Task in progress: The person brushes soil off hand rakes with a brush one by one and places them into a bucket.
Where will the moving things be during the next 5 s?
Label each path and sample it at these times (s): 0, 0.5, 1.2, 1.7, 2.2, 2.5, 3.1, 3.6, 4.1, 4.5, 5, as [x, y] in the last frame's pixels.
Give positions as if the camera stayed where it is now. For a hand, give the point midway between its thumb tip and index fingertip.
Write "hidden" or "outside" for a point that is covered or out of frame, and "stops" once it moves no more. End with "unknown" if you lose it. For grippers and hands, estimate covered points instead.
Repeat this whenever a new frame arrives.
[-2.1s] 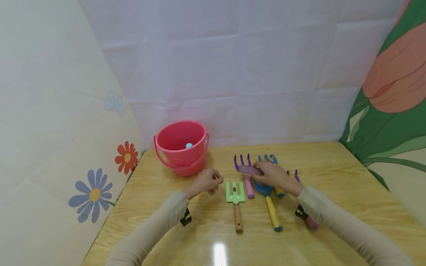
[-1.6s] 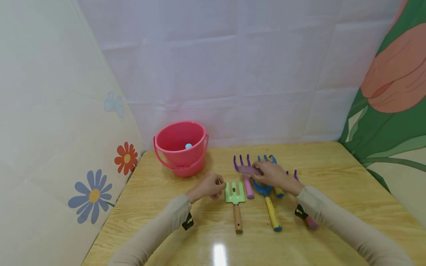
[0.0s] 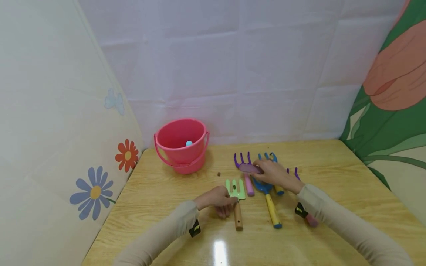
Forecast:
green hand rake with wooden handle: [236, 202] [237, 202] [237, 202] [234, 200] [231, 195] [229, 195] [225, 192] [224, 191] [224, 190] stops
left hand: [237, 208] [240, 210] [240, 211] [237, 208] [232, 203] [230, 202] [227, 199] [226, 196] stops

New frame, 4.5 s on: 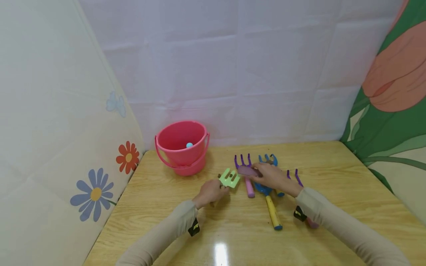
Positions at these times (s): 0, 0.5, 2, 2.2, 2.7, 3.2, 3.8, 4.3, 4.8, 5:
green hand rake with wooden handle: [222, 190] [224, 189] [223, 187] [222, 187] [219, 187] [219, 186] [219, 186] [217, 186] [217, 183] [216, 182]
purple scrub brush: [250, 171] [248, 170] [243, 171] [243, 171] [240, 170] [238, 173] [240, 172] [246, 168] stops
left hand: [226, 194] [228, 195] [228, 193] [227, 193] [225, 192] [225, 192] [224, 192] [222, 192] [222, 189] [221, 186]
right hand: [254, 174] [253, 173] [246, 173] [246, 171] [243, 172] [243, 174] [244, 172] [249, 170] [253, 169] [254, 171]

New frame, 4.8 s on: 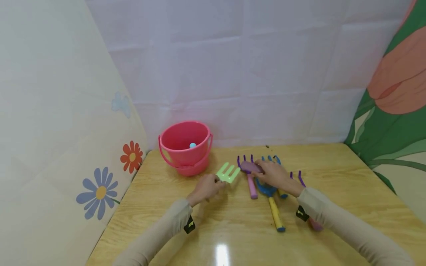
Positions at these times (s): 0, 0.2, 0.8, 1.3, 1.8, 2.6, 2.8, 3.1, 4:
green hand rake with wooden handle: [220, 184] [219, 182] [218, 178] [217, 174] [218, 172] [219, 169] [218, 165] [218, 159] [205, 144]
left hand: [225, 189] [224, 187] [222, 186] [223, 181] [225, 178] [223, 176] [221, 171] [222, 164] [208, 150]

